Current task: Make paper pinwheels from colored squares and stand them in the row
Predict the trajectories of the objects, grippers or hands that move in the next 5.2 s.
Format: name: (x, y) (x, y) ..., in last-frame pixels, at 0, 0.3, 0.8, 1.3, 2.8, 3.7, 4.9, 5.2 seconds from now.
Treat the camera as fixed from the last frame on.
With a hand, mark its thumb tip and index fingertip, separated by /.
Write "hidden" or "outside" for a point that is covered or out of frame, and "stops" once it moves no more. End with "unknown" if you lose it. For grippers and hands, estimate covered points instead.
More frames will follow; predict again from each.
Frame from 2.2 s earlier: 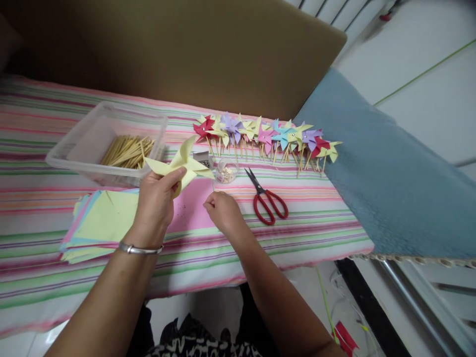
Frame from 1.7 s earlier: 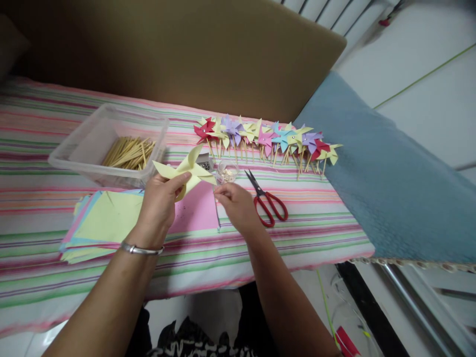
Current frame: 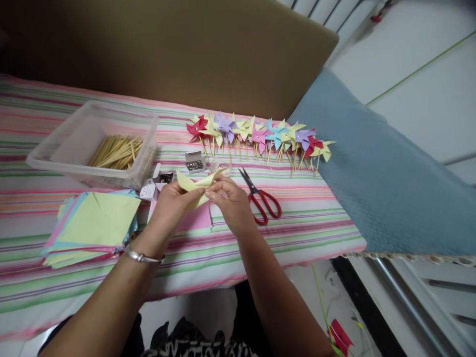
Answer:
yellow paper pinwheel: (199, 185) (200, 186) (200, 188) (202, 190) (200, 185) (205, 191) (201, 195) (206, 212)
left hand: (209, 189)/(205, 187) (208, 189)/(206, 186) (212, 191)/(203, 191) (211, 191)/(204, 190) (204, 188)/(202, 187) (209, 192)/(202, 192) (200, 198)/(204, 195) (203, 212)/(207, 217)
right hand: (207, 192)/(207, 193) (208, 192)/(209, 192) (208, 193)/(210, 194) (208, 193)/(211, 193) (208, 191)/(216, 184) (208, 194)/(213, 199) (232, 172)/(238, 164) (144, 146)/(142, 143)

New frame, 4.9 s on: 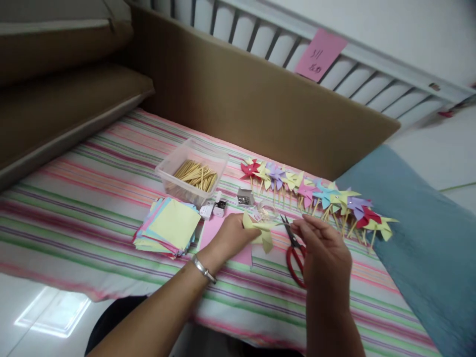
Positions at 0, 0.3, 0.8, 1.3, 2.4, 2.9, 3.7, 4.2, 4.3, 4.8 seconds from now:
yellow paper pinwheel: (260, 230) (263, 248) (260, 250) (257, 252) (264, 241) (273, 245) (266, 235) stops
left hand: (258, 233)/(262, 231) (260, 246)/(263, 253) unknown
right hand: (298, 221)/(301, 215) (243, 184)/(240, 180) (182, 184)/(178, 183) (185, 177)/(184, 180) (266, 224)/(265, 228) (272, 230)/(266, 230) (269, 235)/(264, 232) stops

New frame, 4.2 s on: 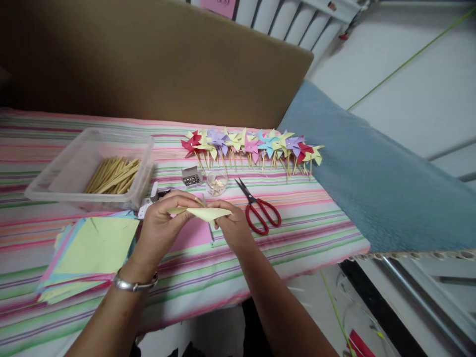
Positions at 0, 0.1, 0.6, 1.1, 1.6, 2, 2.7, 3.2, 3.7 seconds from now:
yellow paper pinwheel: (204, 213) (204, 213) (203, 212) (201, 211) (198, 209) (197, 208) (196, 207) (193, 203) (162, 186)
thin wooden stick: (205, 201) (205, 201) (204, 200) (204, 200) hidden hidden hidden hidden (191, 207)
left hand: (198, 208)/(201, 207) (198, 209)/(201, 207) (197, 208)/(198, 207) (196, 207)/(197, 206) (194, 207)/(195, 205) (195, 206)/(193, 205) (195, 205)/(192, 205) (196, 206)/(188, 193) (165, 188)/(158, 179)

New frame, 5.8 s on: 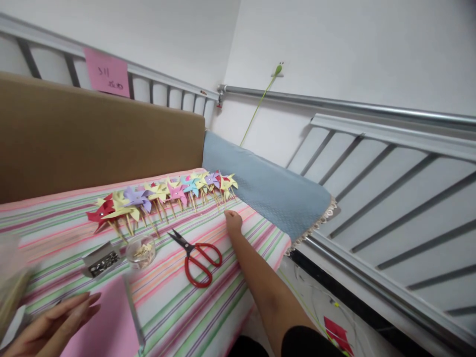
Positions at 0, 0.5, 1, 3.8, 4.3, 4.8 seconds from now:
yellow paper pinwheel: (226, 183) (216, 191) (155, 195) (221, 181) stops
thin wooden stick: (225, 201) (218, 207) (166, 213) (223, 196) stops
right hand: (226, 209)/(227, 209) (218, 215)/(217, 217) (165, 227)/(166, 230) (226, 202)/(224, 204) (226, 203)/(224, 203) (232, 215)/(232, 212)

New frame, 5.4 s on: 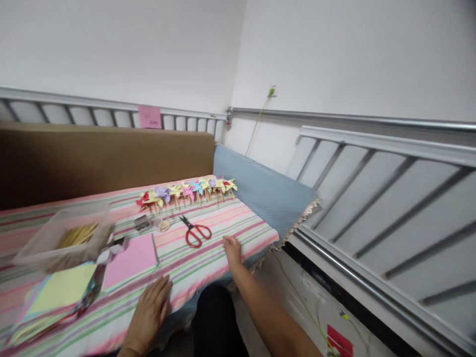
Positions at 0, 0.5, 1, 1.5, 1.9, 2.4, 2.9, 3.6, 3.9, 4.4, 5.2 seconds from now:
yellow paper square: (63, 288) (63, 288) (63, 288) (63, 288) (79, 279) (77, 279) (48, 283) (58, 284) (50, 277) (111, 254) (144, 238)
left hand: (167, 299)/(173, 284) (152, 300)/(160, 296) (114, 250)/(117, 248) (85, 257)/(87, 256) (92, 283)/(83, 274) (91, 279)/(85, 274) (74, 278)/(78, 278) (60, 282)/(63, 290) (49, 279)/(54, 285) (103, 252)/(103, 259) (149, 243)/(147, 238)
right hand: (223, 233)/(222, 234) (147, 244)/(147, 243) (144, 243)/(143, 242) (137, 255)/(134, 257) (137, 259)/(133, 261) (137, 258)/(134, 261) (138, 259)/(136, 261) (136, 260)/(135, 262) (136, 259)/(135, 261) (142, 234)/(133, 245) (158, 234)/(158, 237)

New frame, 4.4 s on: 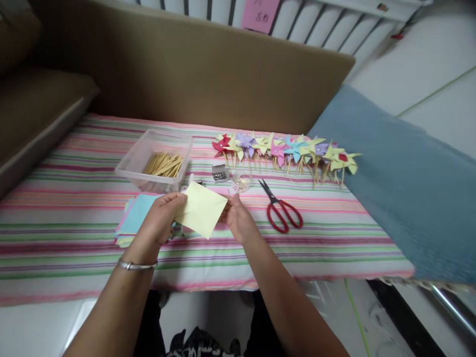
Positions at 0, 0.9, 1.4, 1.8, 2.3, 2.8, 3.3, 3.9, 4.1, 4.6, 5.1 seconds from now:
yellow paper square: (202, 209) (239, 201) (225, 193) (214, 186) (198, 178) (189, 176) (191, 178) (193, 179) (193, 179) (191, 179) (187, 179)
red-handled scissors: (278, 206) (278, 206) (274, 204) (279, 207) (242, 247) (225, 241) (225, 235) (225, 234) (225, 234) (225, 235) (249, 239)
left hand: (188, 196)/(187, 204) (236, 205)/(230, 194) unknown
right hand: (233, 193)/(215, 197) (248, 197)/(245, 201) (278, 215)/(279, 203) (284, 215)/(289, 201) (227, 254)/(224, 234) (210, 239)/(210, 236) (209, 235)/(210, 231) (209, 234)/(210, 230) (208, 234)/(210, 231) (211, 237)/(212, 234) (241, 249)/(232, 234)

